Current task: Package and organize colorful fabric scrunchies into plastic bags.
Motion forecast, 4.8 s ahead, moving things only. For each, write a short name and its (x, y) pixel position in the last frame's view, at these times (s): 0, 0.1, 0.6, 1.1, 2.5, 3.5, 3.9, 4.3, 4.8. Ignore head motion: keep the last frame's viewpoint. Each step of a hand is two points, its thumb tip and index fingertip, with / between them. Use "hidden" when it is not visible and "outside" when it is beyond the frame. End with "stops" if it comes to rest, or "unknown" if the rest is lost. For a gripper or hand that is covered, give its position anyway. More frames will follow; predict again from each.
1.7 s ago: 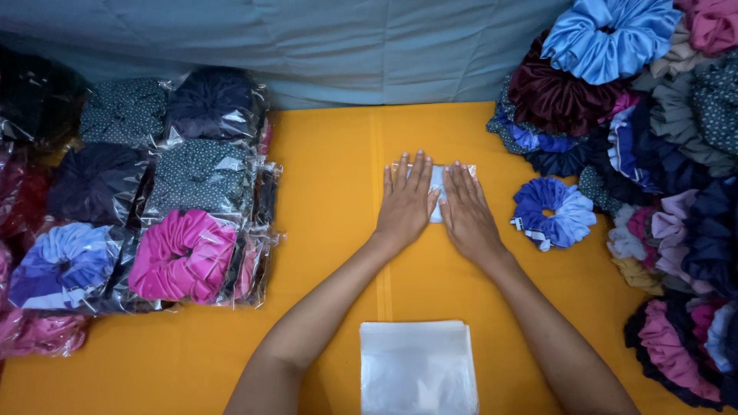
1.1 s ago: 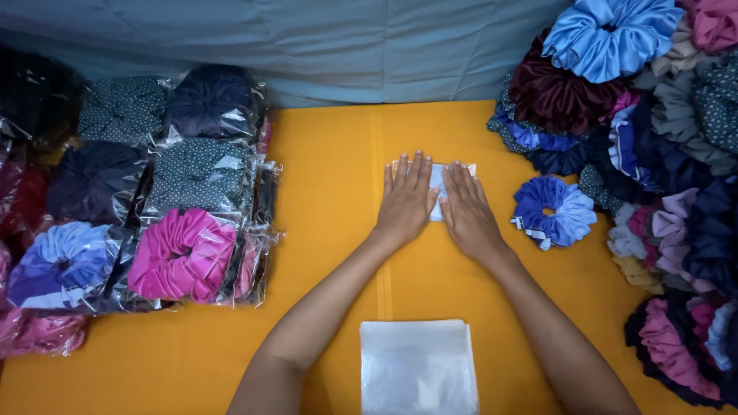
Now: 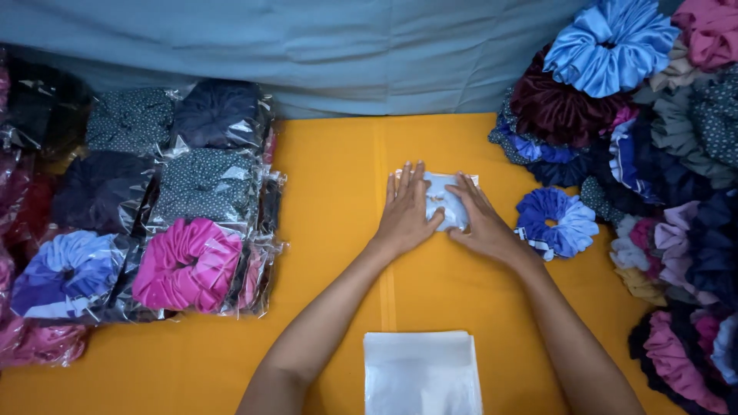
pale blue scrunchie in clear bag: (438, 202) (436, 198) (397, 170) (354, 153) (317, 141) stops
left hand: (441, 211)/(429, 188) (439, 208)/(427, 183) (396, 180)/(385, 151) (348, 160)/(336, 136) (316, 150)/(302, 128) (318, 149)/(300, 127) (316, 147)/(302, 127) (314, 148)/(299, 127) (322, 145)/(306, 123)
right hand: (452, 234)/(445, 187) (448, 230)/(442, 185) (403, 201)/(401, 159) (359, 178)/(355, 139) (329, 167)/(318, 130) (325, 162)/(317, 125) (325, 161)/(317, 127) (325, 161)/(317, 126) (334, 162)/(327, 122)

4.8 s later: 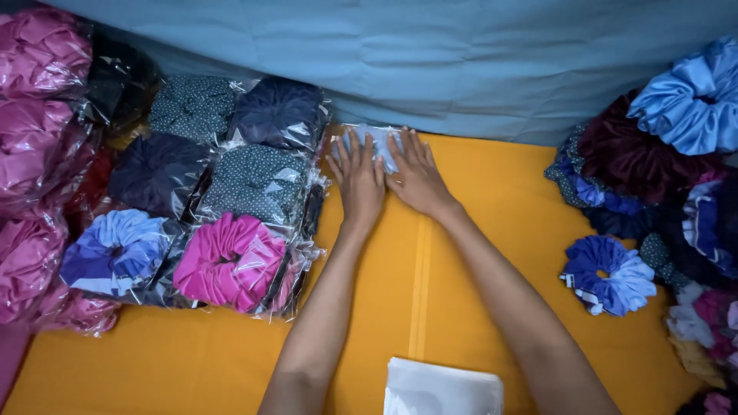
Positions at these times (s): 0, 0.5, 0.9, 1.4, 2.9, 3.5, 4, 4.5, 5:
two-tone blue scrunchie: (608, 274) (608, 274) (608, 274) (623, 267) (497, 231) stops
left hand: (380, 159)/(368, 136) (440, 171)/(438, 145) (535, 225)/(548, 209) (615, 261)/(621, 232) (471, 234)/(468, 226) (467, 227)/(473, 223) (465, 249)/(483, 237) (477, 250)/(481, 243) (472, 248)/(477, 240)
right hand: (388, 177)/(388, 137) (491, 194)/(509, 152) (623, 243)/(638, 214) (627, 270)/(642, 250) (470, 257)/(483, 238) (499, 263)/(495, 262) (484, 264)/(485, 251) (473, 265)/(486, 250) (514, 259)/(509, 257)

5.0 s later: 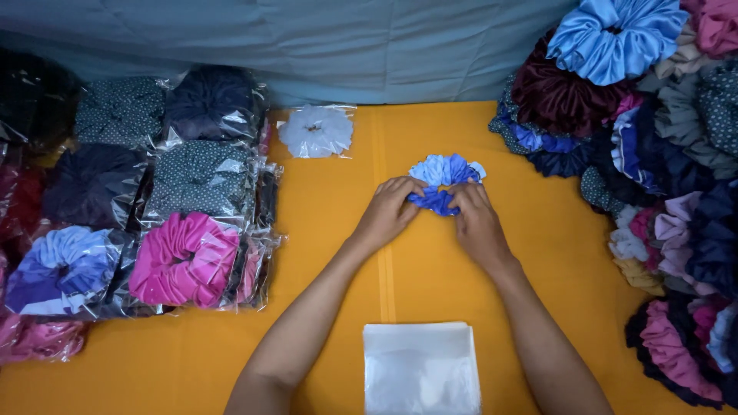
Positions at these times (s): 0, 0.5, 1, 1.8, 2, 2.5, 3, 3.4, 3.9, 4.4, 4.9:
left hand: (418, 206)/(421, 198) (418, 201)/(416, 197) (425, 207)/(422, 201) (431, 214)/(434, 205) (431, 214)/(433, 204) (431, 212)/(430, 205) (429, 208)/(425, 203) (433, 215)/(428, 203) (430, 210)/(425, 207) (422, 213)/(430, 203) (434, 215)/(430, 207)
right hand: (460, 211)/(454, 209) (445, 209)/(453, 213) (443, 215)/(445, 211) (454, 220)/(453, 216) (427, 228)/(439, 204) (450, 218)/(439, 212) (438, 220)/(444, 214) (453, 215)/(444, 209) (431, 220)/(442, 209) (456, 218)/(443, 213) (456, 212)/(454, 209)

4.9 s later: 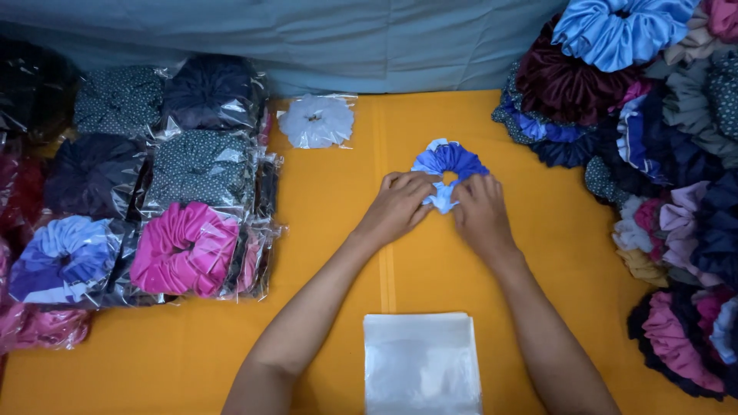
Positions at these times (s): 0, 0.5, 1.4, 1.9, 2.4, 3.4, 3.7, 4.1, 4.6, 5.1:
left hand: (437, 206)/(432, 199) (434, 207)/(432, 195) (426, 205)/(429, 198) (431, 206)/(434, 196) (420, 201)/(425, 198) (423, 192)/(423, 190) (425, 196)/(425, 194) (422, 205)/(433, 196) (421, 203)/(426, 205) (416, 200)/(425, 199)
right hand: (459, 204)/(457, 201) (452, 209)/(446, 200) (461, 206)/(456, 199) (461, 206)/(459, 199) (459, 204)/(458, 199) (445, 214)/(445, 199) (452, 203)/(444, 196) (454, 207)/(447, 201) (461, 203)/(461, 209) (454, 208)/(454, 205)

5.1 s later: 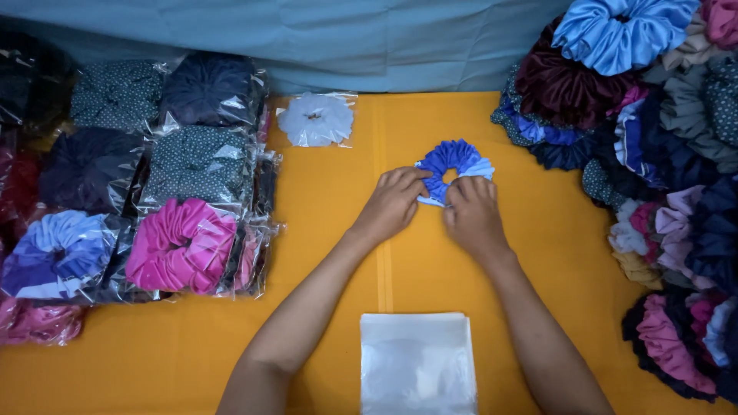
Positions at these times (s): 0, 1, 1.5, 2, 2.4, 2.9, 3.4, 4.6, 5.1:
two-tone blue scrunchie: (453, 174) (453, 174) (447, 182) (447, 177) (448, 178) (448, 178) (450, 179) (444, 177) (472, 199)
clear plastic bag: hidden hidden hidden hidden hidden hidden (417, 361) (403, 167) (399, 166)
left hand: (415, 200)/(423, 199) (418, 203)/(433, 186) (421, 199)/(425, 194) (415, 203)/(422, 198) (412, 201)/(417, 194) (413, 193)/(416, 192) (408, 191)/(419, 193) (376, 158)/(345, 117) (382, 160)/(381, 135)
right hand: (452, 208)/(452, 205) (441, 208)/(439, 197) (428, 217)/(432, 204) (450, 204)/(448, 202) (448, 213)/(449, 208) (436, 279)/(428, 264) (432, 311)/(434, 315) (457, 168)/(446, 150) (484, 203)/(488, 168)

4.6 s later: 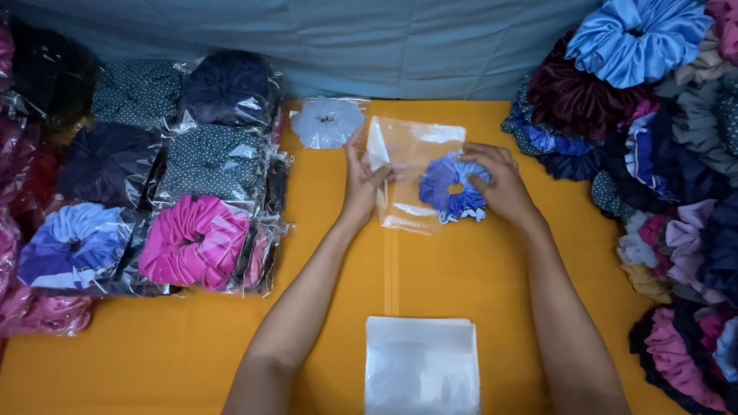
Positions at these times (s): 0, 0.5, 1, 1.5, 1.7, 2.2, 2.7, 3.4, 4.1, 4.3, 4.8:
two-tone blue scrunchie: (454, 187) (482, 209) (489, 214) (518, 218) (494, 219) (441, 221) (441, 216) (449, 206) (458, 199) (454, 200) (450, 197)
clear plastic bag: (415, 175) (411, 174) (419, 175) (427, 168) (426, 168) (426, 160) (426, 157) (436, 151) (452, 150) (445, 149) (447, 158)
left hand: (389, 165)/(360, 124) (394, 167)/(394, 143) (414, 200)/(425, 194) (421, 205)/(428, 194) (423, 205)/(424, 197) (423, 194)/(421, 192) (425, 189)/(422, 187) (426, 197)/(415, 168) (439, 197)/(430, 176) (426, 194)/(423, 174) (418, 186)/(416, 176)
right hand: (468, 178)/(458, 159) (494, 214)/(499, 179) (492, 210)/(482, 193) (528, 212)/(523, 195) (503, 213)/(497, 195) (446, 213)/(440, 197) (448, 206)/(446, 194) (450, 198)/(477, 159) (472, 187)/(499, 157) (482, 194)/(491, 164) (478, 184)/(489, 166)

